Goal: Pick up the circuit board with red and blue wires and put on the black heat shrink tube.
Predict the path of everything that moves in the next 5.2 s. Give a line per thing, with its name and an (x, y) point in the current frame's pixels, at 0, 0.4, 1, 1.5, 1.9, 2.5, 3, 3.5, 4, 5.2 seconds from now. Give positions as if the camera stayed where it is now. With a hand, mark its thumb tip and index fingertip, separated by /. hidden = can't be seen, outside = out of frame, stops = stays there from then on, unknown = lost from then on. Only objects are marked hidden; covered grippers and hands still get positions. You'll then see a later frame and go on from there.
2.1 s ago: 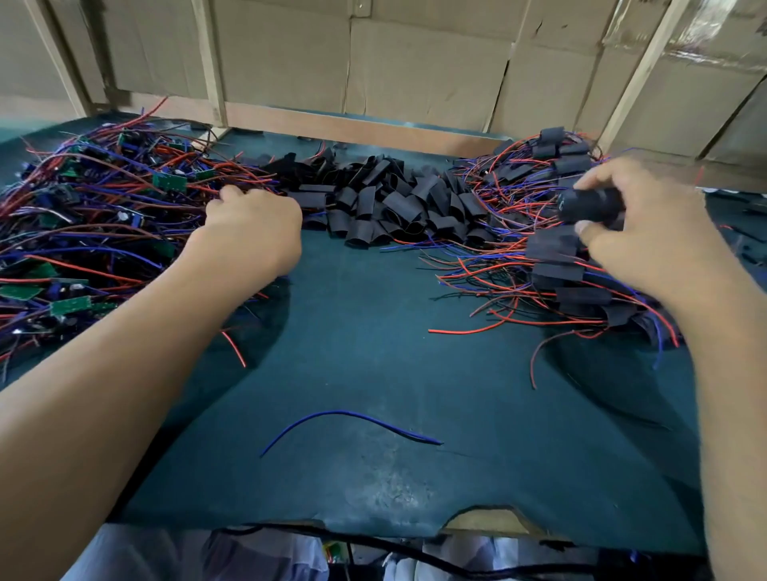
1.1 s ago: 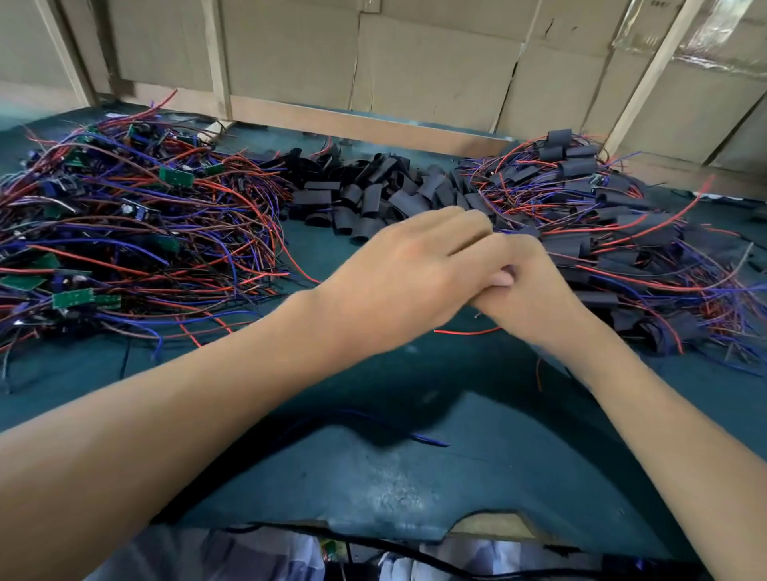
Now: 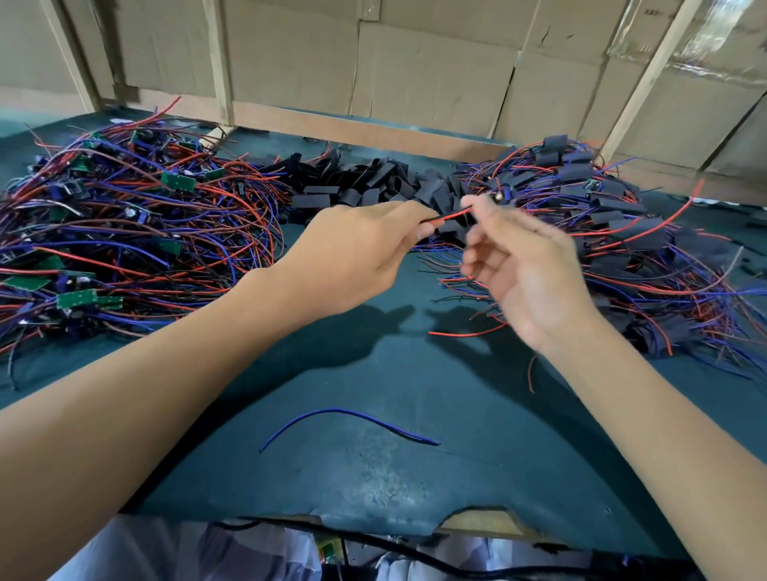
circuit board with red and blue wires: (499, 196) (563, 206) (550, 212) (536, 209) (537, 212) (601, 198) (572, 209) (542, 210) (485, 207) (407, 257)
black heat shrink tube: hidden hidden (362, 242) (341, 256) (361, 253) (388, 256) (403, 261) (405, 265) (382, 246) (391, 257)
left hand: (424, 223)/(425, 217) (374, 201)/(396, 189) (344, 242)/(384, 232) (331, 264)/(352, 253) (358, 256)/(348, 254) (439, 258)/(386, 274) (458, 279)/(403, 277) (449, 263)/(402, 270) (416, 221)/(377, 246) (412, 251)/(382, 251)
right hand: (476, 212)/(459, 215) (482, 211)/(477, 215) (463, 220)/(456, 230) (449, 241)/(450, 236) (451, 230)/(450, 234) (491, 201)/(497, 204) (456, 215)/(461, 218) (431, 240)/(439, 234) (490, 189)/(463, 216) (430, 256)/(426, 258)

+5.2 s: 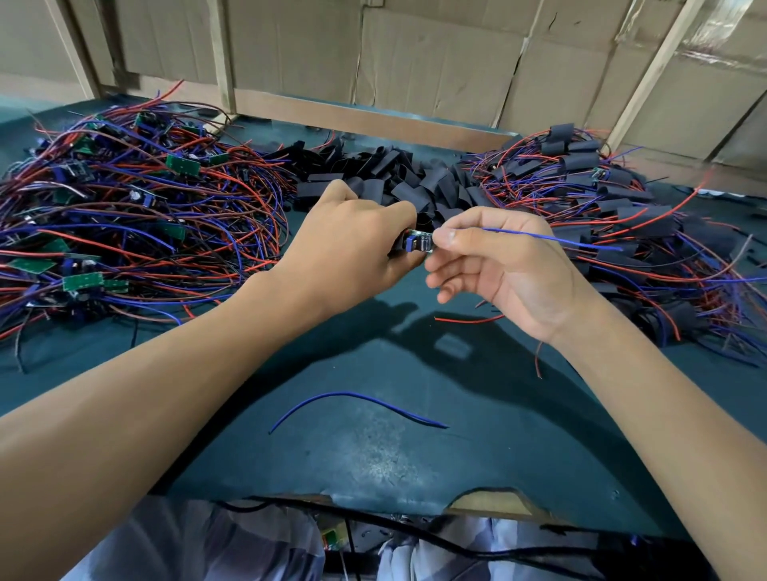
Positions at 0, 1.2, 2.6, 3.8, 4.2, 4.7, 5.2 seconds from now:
circuit board with red and blue wires: (416, 242) (414, 247) (402, 245) (413, 253) (443, 222) (428, 253) (559, 205)
black heat shrink tube: (399, 243) (399, 249) (398, 245) (409, 254) (425, 228) (428, 255) (572, 205)
left hand: (420, 237)/(390, 237) (448, 266)/(378, 251) (403, 248)/(389, 243) (410, 259)/(393, 254) (422, 247)/(423, 202) (417, 267)/(423, 221) (325, 239)/(290, 207)
right hand: (439, 241)/(435, 243) (434, 236)/(433, 244) (404, 243)/(415, 248) (412, 257)/(426, 254) (469, 221)/(473, 215) (433, 260)/(432, 187) (564, 222)/(541, 201)

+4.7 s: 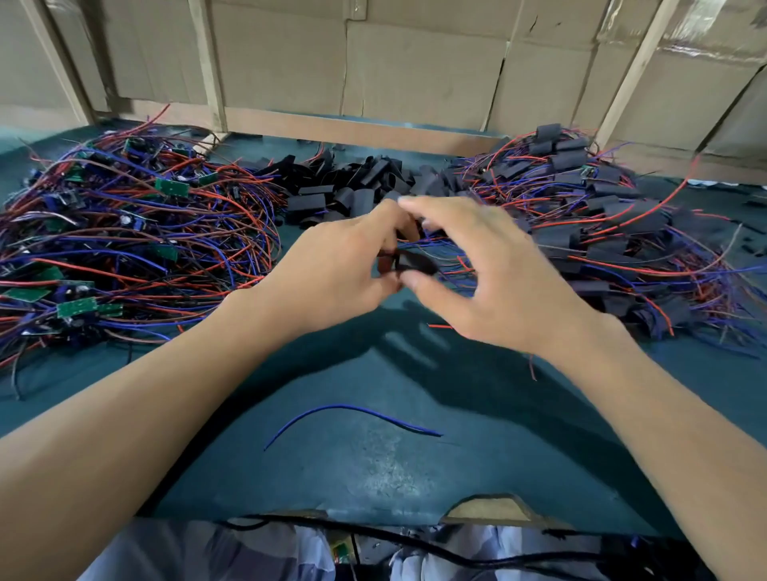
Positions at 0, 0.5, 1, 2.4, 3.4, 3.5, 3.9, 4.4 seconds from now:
circuit board with red and blue wires: (413, 260) (543, 205) hidden hidden hidden hidden hidden hidden
black heat shrink tube: (413, 261) (555, 205) hidden hidden hidden hidden hidden hidden
circuit board with red and blue wires: hidden hidden hidden (454, 274) (366, 206) (363, 194) (385, 219) (344, 191)
black heat shrink tube: hidden hidden hidden hidden (481, 205) (486, 198) (536, 163) (465, 177)
left hand: (404, 274)/(408, 228) (315, 250)/(278, 221) (281, 252)/(268, 247) (448, 273)/(432, 283) (373, 202)/(376, 197) (363, 191)/(369, 186) (390, 232)/(414, 195) (358, 191)/(364, 210)
right hand: (418, 266)/(412, 194) (548, 221)/(525, 202) (564, 235)/(551, 221) (430, 284)/(425, 273) (485, 204)/(472, 183) (490, 198)/(482, 178) (535, 157)/(534, 150) (469, 187)/(476, 157)

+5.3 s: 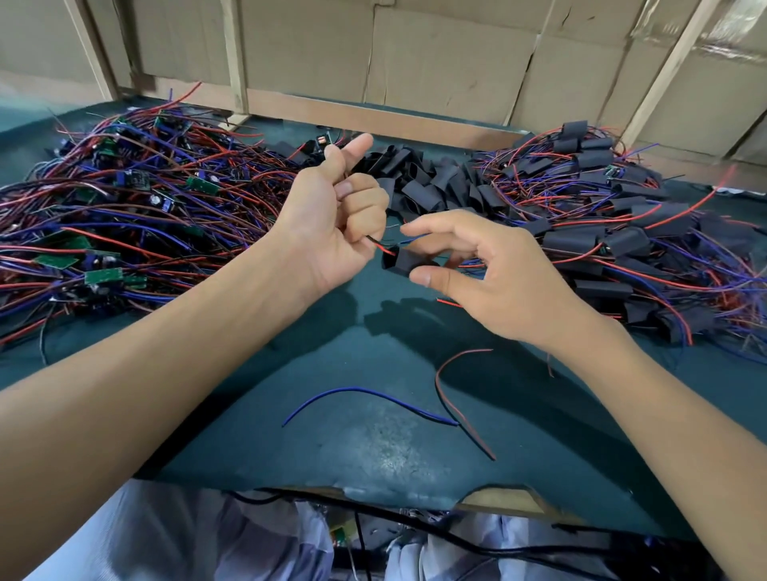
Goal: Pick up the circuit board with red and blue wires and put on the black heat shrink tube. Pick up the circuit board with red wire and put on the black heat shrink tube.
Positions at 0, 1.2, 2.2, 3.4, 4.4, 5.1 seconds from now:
circuit board with red and blue wires: (324, 143) (397, 184) (433, 209) hidden hidden hidden
black heat shrink tube: (404, 260) (480, 224) (460, 223) hidden hidden hidden
pile of wired circuit boards: (146, 213) (146, 213) (146, 213) (117, 220) (151, 253) (123, 257)
left hand: (343, 148)/(373, 143) (398, 156)/(424, 181) (437, 195)/(423, 224) (246, 251)/(252, 219) (323, 275)/(333, 206) (288, 279)/(293, 203)
right hand: (415, 273)/(408, 228) (475, 226)/(474, 211) (458, 232)/(462, 200) (640, 211)/(613, 175) (371, 287)/(369, 274) (414, 260)/(401, 248)

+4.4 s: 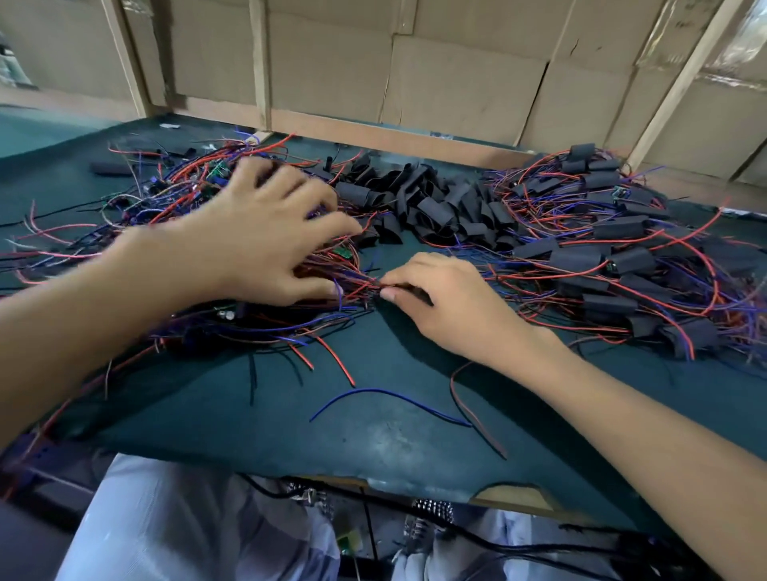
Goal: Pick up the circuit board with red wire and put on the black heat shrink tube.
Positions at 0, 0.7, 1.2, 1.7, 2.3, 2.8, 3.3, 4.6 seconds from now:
circuit board with red wire: hidden hidden (317, 215) (409, 137) (381, 149) (346, 117) (319, 135) (314, 153)
black heat shrink tube: hidden hidden hidden hidden hidden (433, 231) (443, 236) (459, 232)
pile of wired circuit boards: (210, 258) (192, 262) (203, 249) stops
left hand: (342, 282)/(352, 219) (311, 284)/(316, 215) (314, 219)/(314, 206) (405, 137)/(416, 154) (387, 177)/(407, 170) (376, 161)/(402, 155) (371, 166)/(400, 161) (370, 163)/(401, 150)
right hand: (385, 294)/(383, 282) (426, 270)/(414, 259) (447, 257)/(435, 250) (450, 225)/(440, 231) (396, 216)/(402, 227) (419, 230)/(436, 229) (449, 257)/(457, 221) (458, 255)/(466, 220)

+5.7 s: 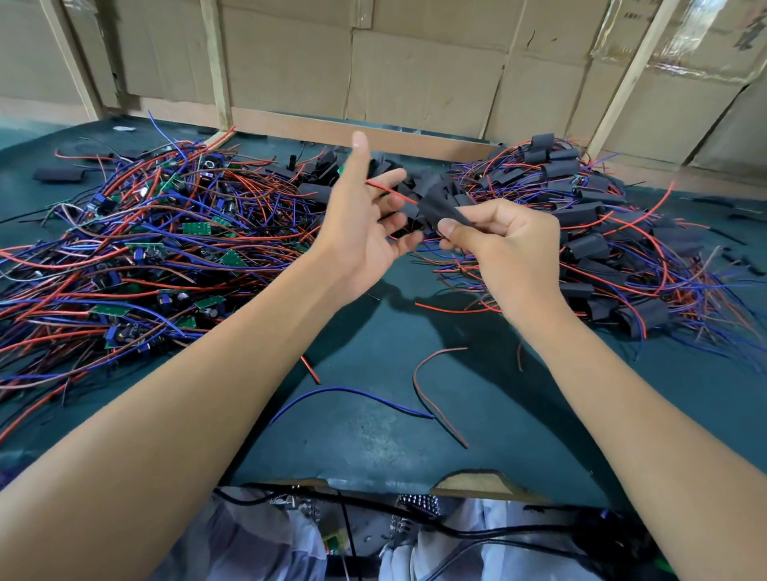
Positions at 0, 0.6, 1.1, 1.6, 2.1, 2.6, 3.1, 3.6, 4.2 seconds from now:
circuit board with red wire: hidden (410, 188) (413, 196) (420, 196) (421, 199) (430, 201) (431, 203) (449, 194) (531, 177)
black heat shrink tube: (441, 211) (440, 216) (435, 208) (441, 206) (445, 211) (454, 223) (449, 223) (462, 215) (544, 181)
left hand: (360, 141)/(412, 182) (407, 161)/(427, 185) (414, 169)/(395, 201) (416, 174)/(410, 198) (419, 176)/(409, 203) (424, 178)/(413, 200) (428, 185)/(414, 207) (434, 197)/(440, 203) (399, 204)/(401, 207)
right hand: (444, 228)/(448, 216) (438, 243)/(446, 207) (440, 237)/(451, 200) (448, 226)/(457, 194) (438, 230)/(457, 186) (447, 228)/(452, 215) (443, 228)/(445, 220) (449, 222)/(457, 203) (531, 182)/(534, 161)

